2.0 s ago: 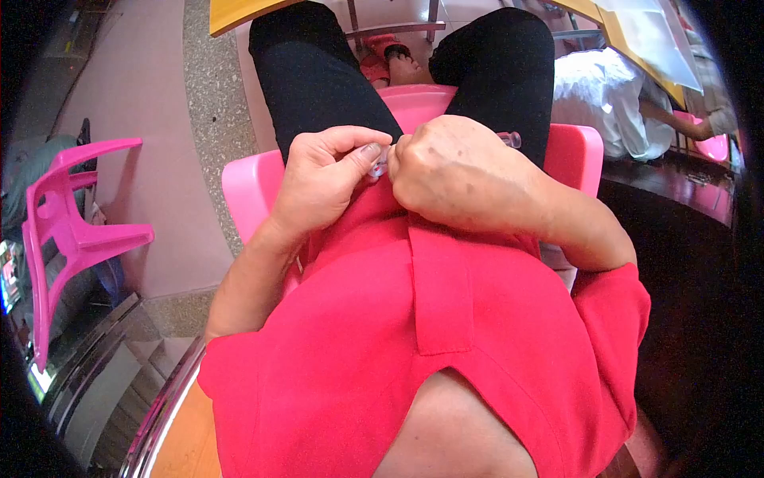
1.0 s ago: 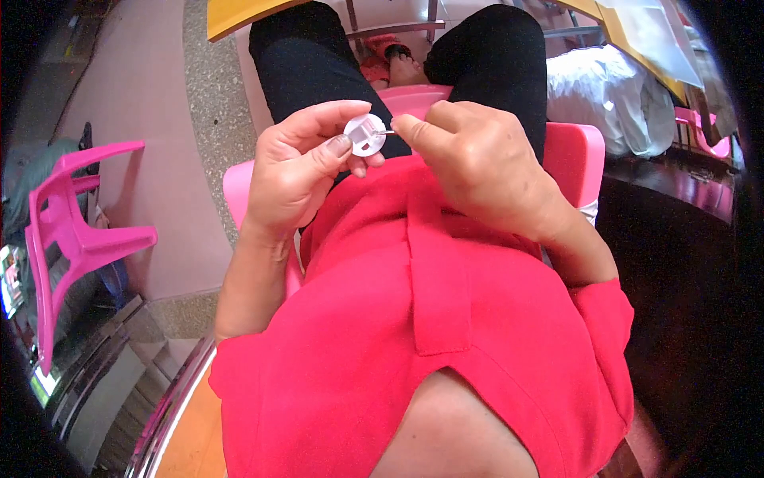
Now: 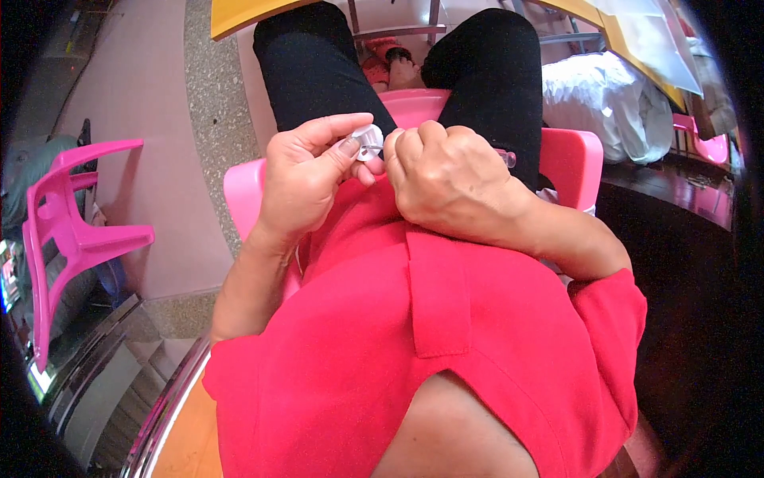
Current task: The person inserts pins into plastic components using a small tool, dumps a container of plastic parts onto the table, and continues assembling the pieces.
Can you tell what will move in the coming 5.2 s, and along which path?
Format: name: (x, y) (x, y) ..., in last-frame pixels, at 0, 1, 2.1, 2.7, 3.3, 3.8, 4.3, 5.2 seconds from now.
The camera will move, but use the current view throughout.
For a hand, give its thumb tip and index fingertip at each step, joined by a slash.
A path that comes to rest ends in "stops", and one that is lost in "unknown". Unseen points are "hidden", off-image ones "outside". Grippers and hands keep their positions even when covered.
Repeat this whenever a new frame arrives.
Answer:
thin metal hand tool with dark handle: (380, 148) (382, 135) (388, 136) (379, 143) (372, 152) (387, 142) (431, 88) (446, 73)
round white plastic component: (366, 142) (365, 131) (362, 133) (366, 137) (364, 144) (376, 136) (376, 91) outside
left hand: (357, 141)/(371, 120) (357, 134)/(367, 108) (339, 127)/(362, 110) (346, 130)/(368, 116) (355, 136)/(368, 127) (366, 129)/(377, 118) (357, 91)/(376, 72) outside
right hand: (410, 169)/(416, 151) (406, 157)/(410, 139) (422, 159)/(424, 145) (407, 164)/(416, 150) (401, 170)/(402, 155) (426, 155)/(418, 144) (458, 103)/(454, 96) (469, 90)/(474, 88)

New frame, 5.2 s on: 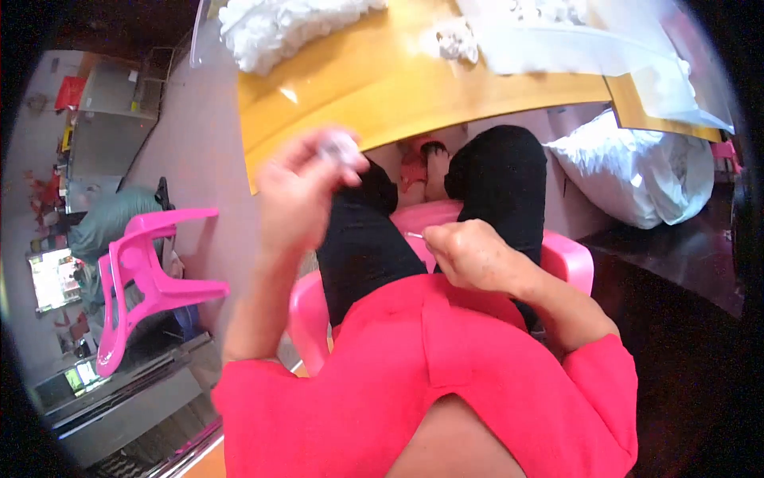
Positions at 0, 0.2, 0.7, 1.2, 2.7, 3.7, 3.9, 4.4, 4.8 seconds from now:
thin metal hand tool with dark handle: (419, 237) (420, 235) (417, 227) (420, 227) (345, 283) (340, 312) (339, 310) (344, 297) (350, 298)
round white plastic component: (339, 149) outside hidden hidden hidden hidden hidden hidden hidden
round white plastic component: hidden hidden hidden hidden (330, 294) (324, 309) (324, 309) (328, 299) (331, 300)
left hand: (332, 154)/(340, 129) (218, 2)/outside (435, 48)/(426, 24) (425, 50)/(430, 36) (320, 301)/(330, 282) (314, 315)/(319, 292) (315, 314)/(321, 293) (321, 303)/(325, 283) (325, 306)/(327, 285)
right hand: (440, 249)/(444, 247) (441, 250)/(442, 248) (441, 246)/(445, 241) (443, 248)/(446, 241) (366, 302)/(355, 292) (359, 321)/(338, 309) (354, 322)/(339, 310) (357, 314)/(349, 301) (370, 311)/(350, 293)

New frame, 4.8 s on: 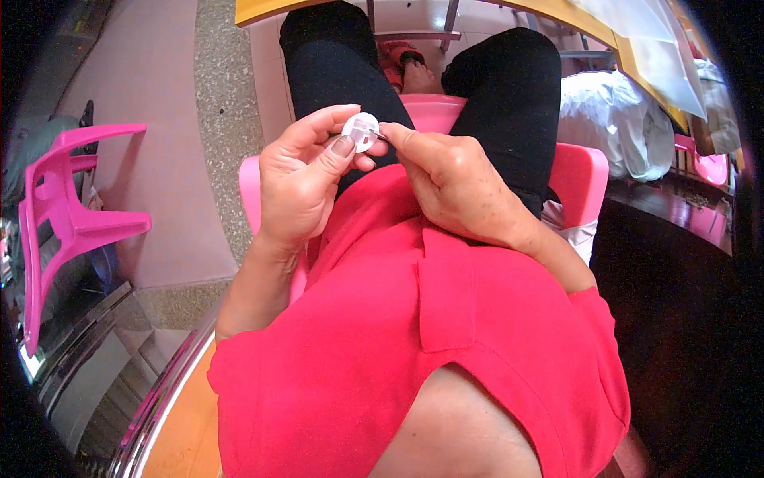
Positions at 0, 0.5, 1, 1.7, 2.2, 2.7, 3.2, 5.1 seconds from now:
round white plastic component: (361, 131) (363, 132) (373, 150) (371, 142) (371, 154) (366, 139) (373, 150) (366, 135)
left hand: (351, 140)/(357, 109) (356, 143)/(364, 113) (365, 157)/(377, 132) (358, 146)/(370, 121) (364, 159)/(374, 133) (352, 142)/(364, 116) (365, 153)/(372, 129) (363, 150)/(359, 120)
right hand: (411, 159)/(386, 128) (412, 160)/(393, 138) (417, 175)/(401, 152) (426, 174)/(408, 138) (423, 181)/(407, 157) (416, 163)/(400, 150) (418, 178)/(408, 153) (395, 161)/(382, 160)

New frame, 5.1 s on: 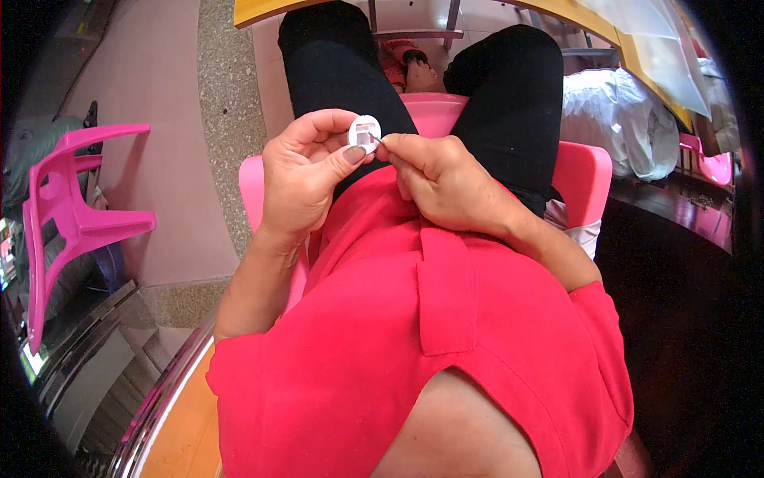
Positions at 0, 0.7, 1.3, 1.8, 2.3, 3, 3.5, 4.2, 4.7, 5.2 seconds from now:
thin metal hand tool with dark handle: (380, 141) (383, 136) (380, 142) (386, 141) (382, 155) (388, 154) (388, 151) (384, 163) (385, 160) (392, 159)
round white plastic component: (364, 134) (363, 128) (365, 135) (370, 134) (373, 144) (379, 150) (376, 148) (380, 157) (375, 151) (367, 151)
left hand: (361, 149)/(357, 119) (363, 145)/(355, 113) (362, 152)/(357, 118) (366, 147)/(367, 118) (361, 145)/(371, 121) (369, 144)/(381, 132) (358, 139)/(377, 127) (373, 153)/(387, 144) (364, 141)/(378, 133) (339, 131)/(367, 127)
right hand: (394, 159)/(381, 158) (396, 151)/(380, 160) (404, 172)/(393, 159) (421, 173)/(408, 145) (415, 173)/(402, 142) (423, 176)/(413, 152) (424, 173)/(410, 137) (416, 182)/(415, 166) (417, 180)/(416, 164) (429, 175)/(415, 153)

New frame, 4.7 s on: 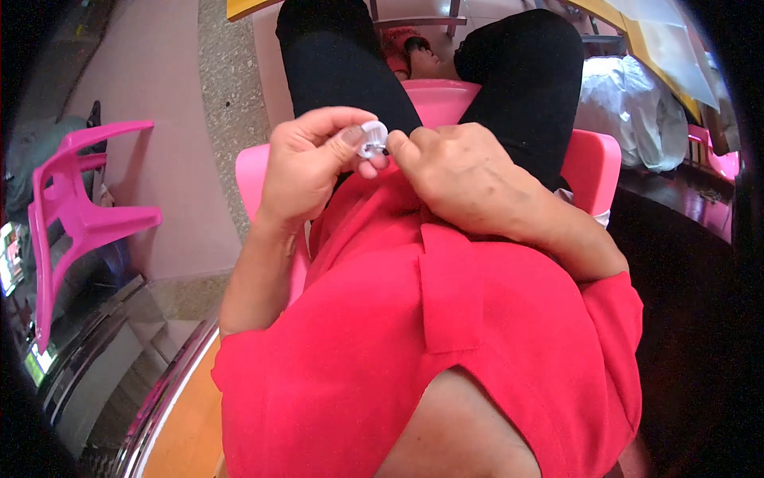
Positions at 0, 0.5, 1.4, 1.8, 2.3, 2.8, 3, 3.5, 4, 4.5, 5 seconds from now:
thin metal hand tool with dark handle: (382, 148) (388, 147) (461, 72) (465, 68) (472, 68) (491, 37) (471, 57) (422, 104) (395, 122) (385, 134) (387, 132)
round white plastic component: (371, 139) (361, 139) outside hidden hidden hidden hidden hidden hidden hidden hidden
round white plastic component: hidden hidden hidden hidden outside (458, 32) (443, 60) (392, 120) (365, 118) stops
left hand: (359, 129)/(374, 120) (331, 119)/(361, 114) unknown
right hand: (415, 168)/(414, 151) (427, 163)/(412, 140) (486, 95)/(490, 91) (490, 101)/(491, 87) (490, 104)/(495, 87) (488, 38)/(475, 63) (465, 59)/(457, 87) (418, 134)/(401, 127) (435, 151)/(404, 116) (418, 165)/(396, 123) (426, 157)/(395, 114)

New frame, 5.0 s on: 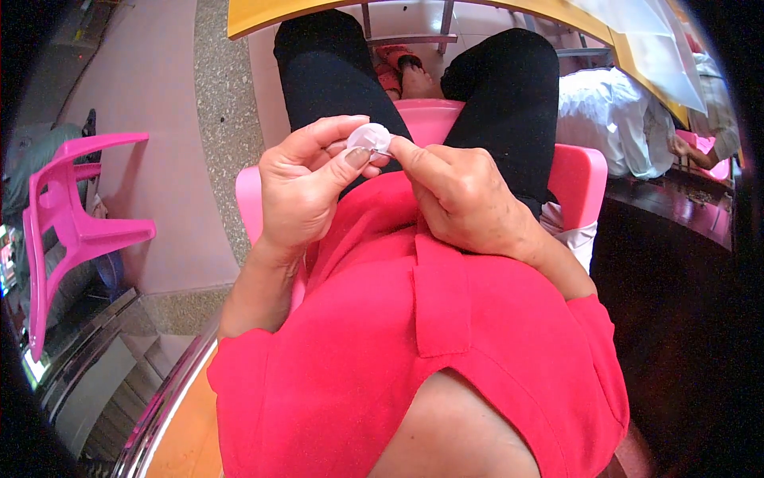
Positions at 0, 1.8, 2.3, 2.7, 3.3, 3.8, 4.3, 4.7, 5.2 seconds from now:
thin metal hand tool with dark handle: (387, 154) (401, 142) (395, 149) (399, 140) (399, 153) (400, 150) (401, 150) (396, 148) (393, 151)
round white plastic component: (369, 142) (382, 139) (383, 148) (379, 140) (389, 153) (378, 136) stops
left hand: (361, 154)/(364, 121) (378, 151)/(380, 121) (383, 160)/(384, 131) (374, 151)/(379, 123) (383, 165)/(384, 133) (371, 152)/(366, 122) (377, 154)/(368, 122) unknown
right hand: (422, 178)/(394, 138) (437, 172)/(417, 141) (428, 180)/(420, 155) (437, 176)/(423, 139) (433, 182)/(426, 162) (420, 165)/(404, 172) (413, 162)/(395, 171) (407, 164)/(388, 165) (417, 178)/(405, 162)

